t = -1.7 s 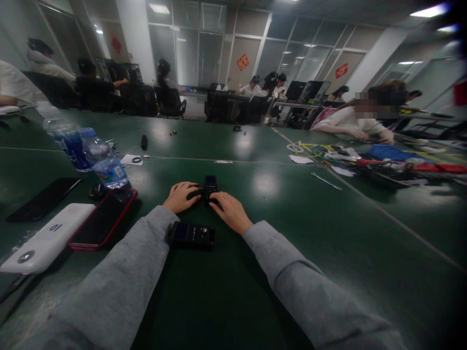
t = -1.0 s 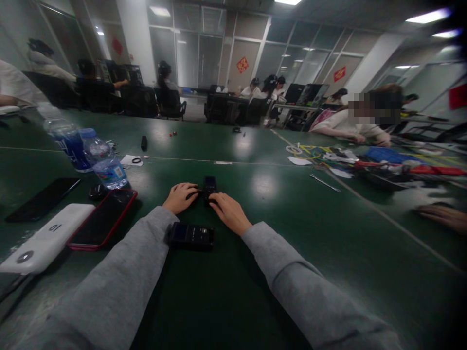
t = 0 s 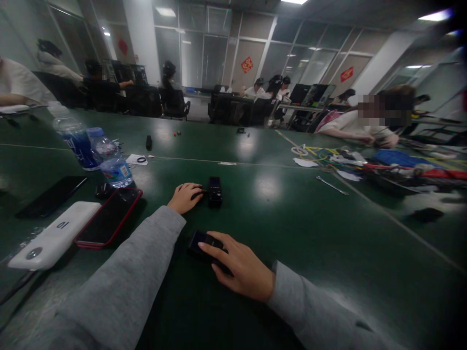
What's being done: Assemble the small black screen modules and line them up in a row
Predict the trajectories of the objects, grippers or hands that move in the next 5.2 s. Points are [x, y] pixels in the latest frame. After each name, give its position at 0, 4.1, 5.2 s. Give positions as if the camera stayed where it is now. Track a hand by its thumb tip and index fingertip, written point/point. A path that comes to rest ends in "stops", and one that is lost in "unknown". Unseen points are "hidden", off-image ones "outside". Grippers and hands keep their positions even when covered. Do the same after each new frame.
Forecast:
black screen module shell: [215, 192] [215, 192] [210, 173]
black screen module shell: [209, 248] [236, 190] [234, 191]
right hand: [216, 266]/[201, 243] [236, 198]/[236, 186] [232, 200]/[235, 186]

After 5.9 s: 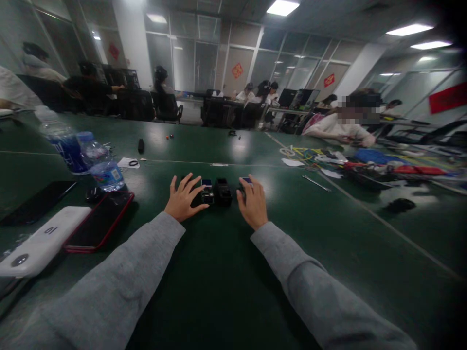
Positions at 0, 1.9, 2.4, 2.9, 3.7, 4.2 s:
green circuit module with screen: [247, 187] [241, 189] [241, 189] [241, 189] [234, 188] [238, 188]
left hand: [207, 205]/[205, 186] [204, 192]/[207, 186] [204, 192]/[207, 186] [184, 181]/[187, 175] [188, 183]/[187, 177] [192, 183]/[188, 175]

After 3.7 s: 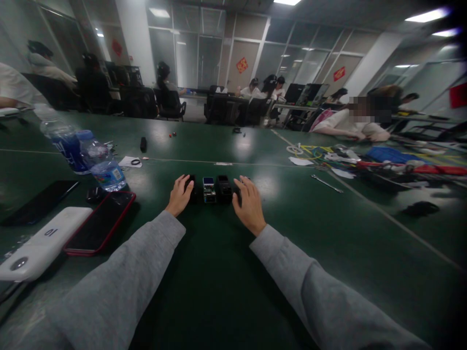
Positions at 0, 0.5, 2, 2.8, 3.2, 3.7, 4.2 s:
left hand: [191, 183]/[190, 176] [195, 184]/[191, 174] [208, 204]/[207, 184] [208, 203]/[210, 191] stops
right hand: [236, 195]/[234, 181] [241, 198]/[244, 183] [238, 200]/[242, 183] [238, 200]/[242, 183] [238, 200]/[239, 184] [237, 200]/[238, 185] [234, 204]/[229, 190]

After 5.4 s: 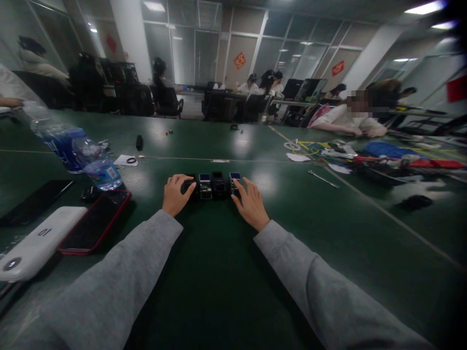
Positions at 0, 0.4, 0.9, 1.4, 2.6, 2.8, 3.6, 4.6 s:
left hand: [194, 184]/[193, 179] [194, 183]/[193, 180] [179, 175]/[178, 177] [179, 181]/[171, 188] stops

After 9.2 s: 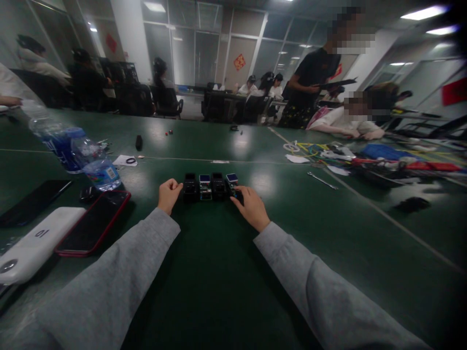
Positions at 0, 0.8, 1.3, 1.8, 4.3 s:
black screen module shell: [218, 186] [218, 186] [218, 186] [218, 186] [321, 248]
green circuit module with screen: [233, 186] hidden hidden outside hidden

